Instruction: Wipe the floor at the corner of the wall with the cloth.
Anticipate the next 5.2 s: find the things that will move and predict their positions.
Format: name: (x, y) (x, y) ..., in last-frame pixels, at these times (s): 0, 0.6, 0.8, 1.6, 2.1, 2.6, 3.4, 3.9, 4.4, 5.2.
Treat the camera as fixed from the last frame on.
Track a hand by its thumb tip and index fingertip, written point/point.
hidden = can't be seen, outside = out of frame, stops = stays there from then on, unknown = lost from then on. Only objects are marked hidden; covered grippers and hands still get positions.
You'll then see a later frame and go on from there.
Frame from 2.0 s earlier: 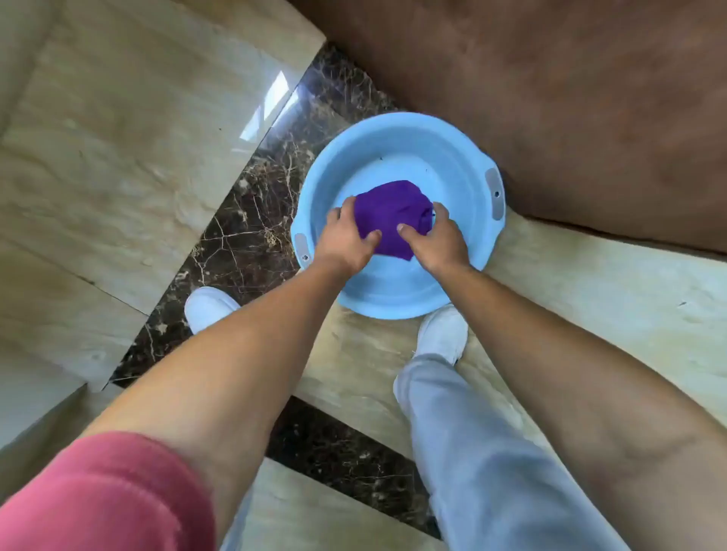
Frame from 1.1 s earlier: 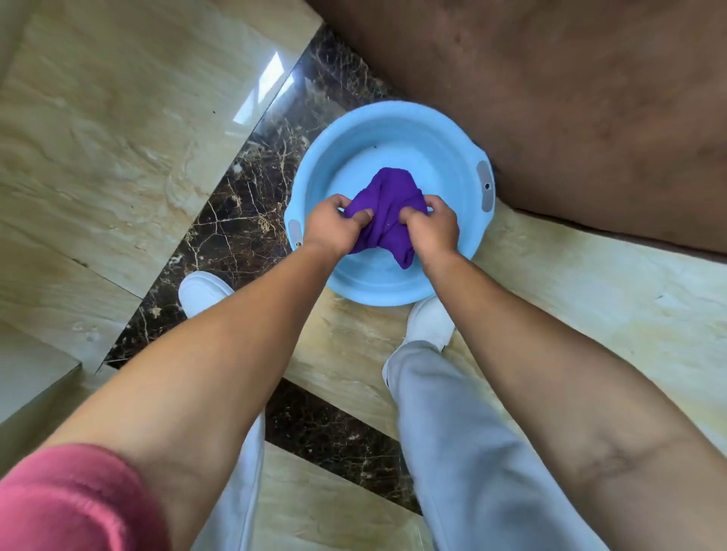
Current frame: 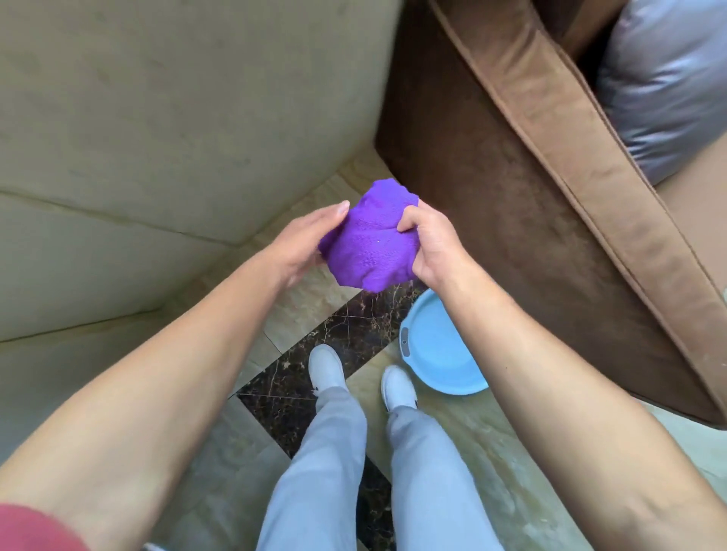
purple cloth: (374, 237) (362, 188) (353, 191) (360, 169) (338, 189) (357, 173) (296, 221) (324, 200) (238, 269) (201, 301)
left hand: (349, 208)/(355, 213) (341, 190)/(336, 191) (336, 192)/(332, 195) (319, 241)/(300, 220) (301, 271)/(282, 247) (291, 278)/(262, 259) (284, 289)/(254, 266) (265, 310)/(238, 293) (262, 325)/(235, 310) (272, 371)/(241, 361)
right hand: (398, 232)/(394, 209) (378, 175)/(375, 163) (370, 176)/(367, 168) (353, 180)/(356, 166) (326, 205)/(334, 185) (345, 185)/(356, 165) (285, 236)/(293, 216) (315, 210)/(323, 192) (236, 282)/(233, 264) (202, 314)/(192, 298)

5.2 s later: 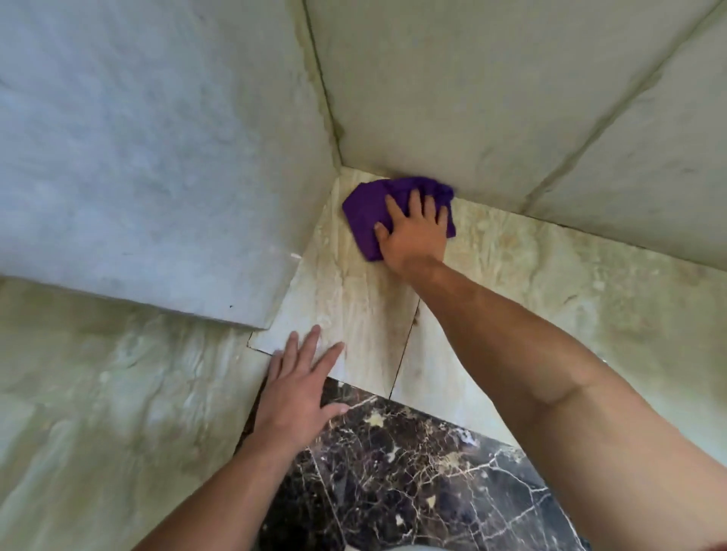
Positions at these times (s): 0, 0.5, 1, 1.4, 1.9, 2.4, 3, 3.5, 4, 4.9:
purple cloth: (395, 211) (452, 215) (364, 192) (360, 210) (352, 228) (354, 216) (312, 315) (286, 332) (278, 355) (209, 356)
left hand: (350, 403)/(339, 335) (342, 403)/(328, 332) (339, 401)/(331, 332) (342, 401)/(334, 330) (341, 403)/(332, 333) (340, 402)/(321, 333) (275, 448)/(226, 394) (204, 439)/(181, 399) (187, 449)/(170, 404) (180, 461)/(144, 394)
right hand: (379, 225)/(390, 198) (426, 225)/(455, 210) (341, 210)/(354, 183) (348, 206)/(350, 180) (339, 237)/(329, 208) (333, 220)/(336, 187) (293, 298)/(295, 264) (267, 358)/(290, 310) (286, 376)/(267, 341) (214, 395)/(202, 361)

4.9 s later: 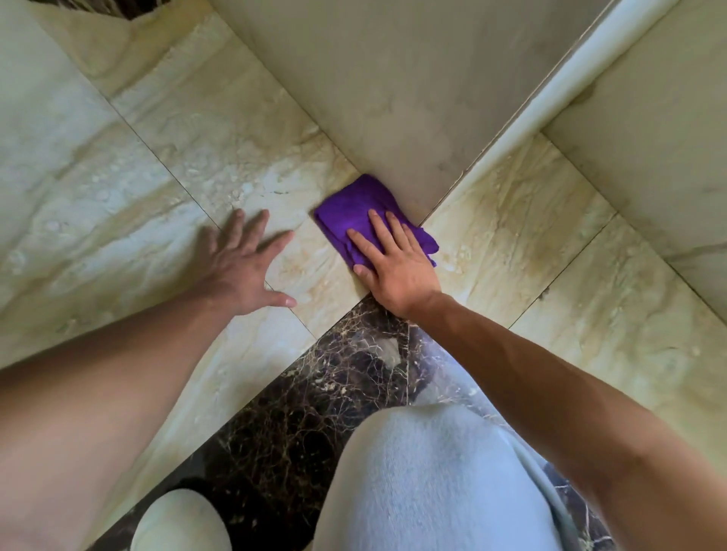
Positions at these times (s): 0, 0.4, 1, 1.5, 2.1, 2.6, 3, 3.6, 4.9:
purple cloth: (368, 225) (317, 167) (338, 189) (326, 174) (308, 154) (253, 92) (250, 89) (198, 33) (186, 8)
left hand: (295, 299)/(288, 225) (294, 298)/(286, 225) (284, 306)/(282, 224) (217, 285)/(188, 194) (196, 212)/(168, 139) (175, 209)/(160, 150) (126, 170)/(94, 103) (103, 165)/(55, 98) (73, 131)/(28, 68)
right hand: (357, 260)/(354, 226) (307, 208)/(303, 173) (331, 233)/(324, 192) (324, 226)/(312, 183) (302, 201)/(298, 160) (253, 145)/(250, 106) (246, 136)/(243, 94) (198, 87)/(196, 44) (157, 40)/(170, 3)

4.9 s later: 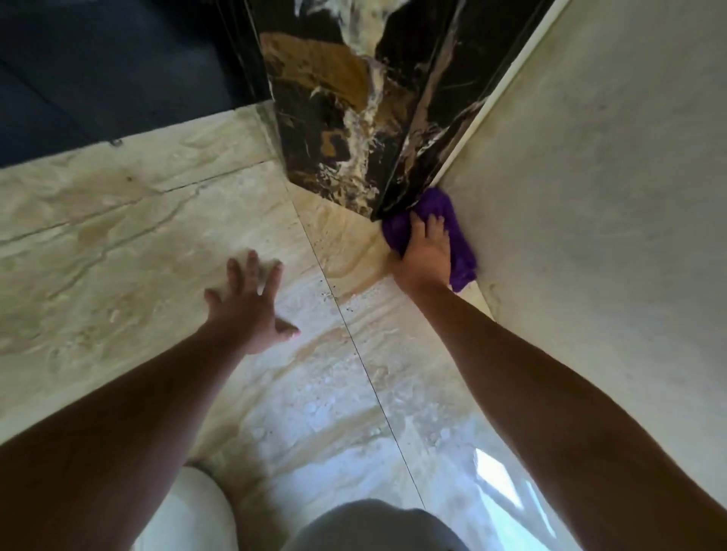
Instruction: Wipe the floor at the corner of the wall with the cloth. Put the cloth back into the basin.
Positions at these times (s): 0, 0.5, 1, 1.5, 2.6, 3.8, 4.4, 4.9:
purple cloth: (433, 235) (394, 246) (284, 200) (385, 245) (471, 326) hidden hidden hidden
left hand: (299, 331)/(277, 259) (295, 333)/(276, 261) (294, 330)/(275, 259) (291, 332)/(275, 258) (335, 293)/(314, 247) unknown
right hand: (396, 255)/(415, 220) (357, 278)/(362, 239) (264, 232)/(254, 194) (363, 272)/(355, 244) (476, 337)/(467, 305) unknown

